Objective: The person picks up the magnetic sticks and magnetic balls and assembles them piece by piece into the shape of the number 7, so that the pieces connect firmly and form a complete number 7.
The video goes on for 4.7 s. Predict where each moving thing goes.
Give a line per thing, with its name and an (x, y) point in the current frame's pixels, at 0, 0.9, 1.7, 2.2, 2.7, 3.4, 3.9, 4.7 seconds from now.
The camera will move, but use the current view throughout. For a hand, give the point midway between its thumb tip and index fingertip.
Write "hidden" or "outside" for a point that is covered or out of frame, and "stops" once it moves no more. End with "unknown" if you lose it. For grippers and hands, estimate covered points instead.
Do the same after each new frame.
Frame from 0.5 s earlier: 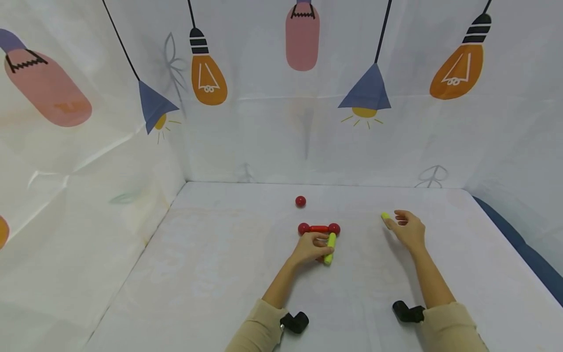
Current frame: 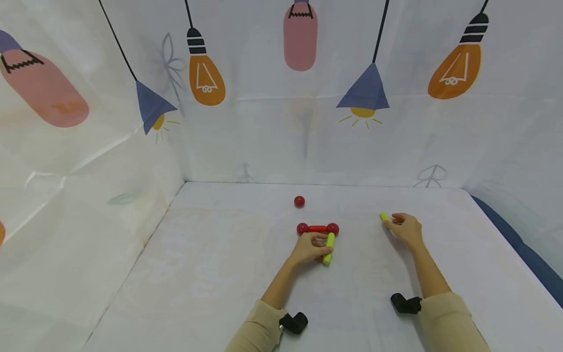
yellow-green magnetic stick: (385, 219) (390, 217) (386, 224) (377, 232) (365, 242) (347, 258) (337, 269) (326, 272)
right hand: (394, 220) (397, 221) (391, 225) (380, 234) (367, 245) (349, 261) (337, 270) (326, 275)

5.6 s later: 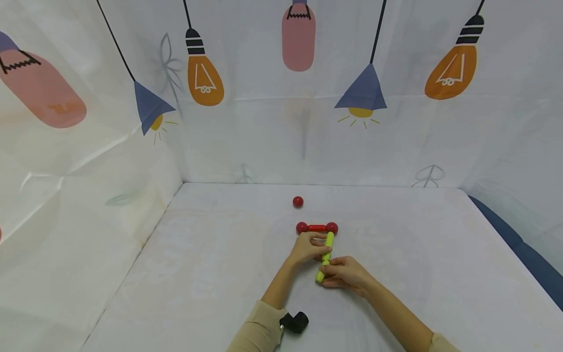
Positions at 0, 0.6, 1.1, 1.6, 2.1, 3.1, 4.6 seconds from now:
yellow-green magnetic stick: (322, 272) (321, 272) (328, 272) (356, 255) (364, 250) (362, 254) (324, 274)
right hand: (322, 271) (322, 271) (329, 270) (360, 255) (370, 254) (365, 260) (323, 275)

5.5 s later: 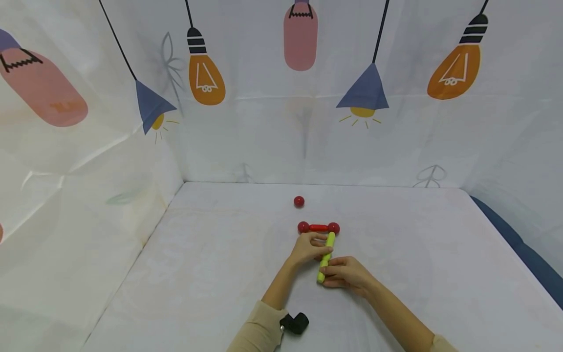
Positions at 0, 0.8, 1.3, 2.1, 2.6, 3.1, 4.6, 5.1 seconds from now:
red magnetic ball: (299, 201) (299, 201) (299, 201) (299, 201) (299, 203) (289, 208) (297, 250) (304, 263)
left hand: (332, 247) (292, 219) (290, 209) (301, 200) (301, 204) (290, 207) (300, 252) (308, 265)

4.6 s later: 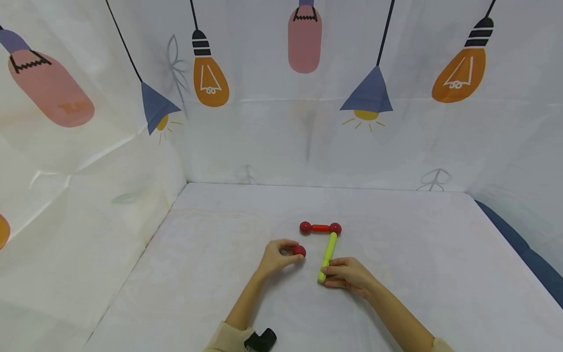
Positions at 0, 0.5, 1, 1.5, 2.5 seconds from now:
red magnetic ball: (299, 252) (306, 266) (310, 272) (314, 277) (320, 279)
left hand: (302, 254) (310, 268) (314, 275) (316, 279) (323, 279)

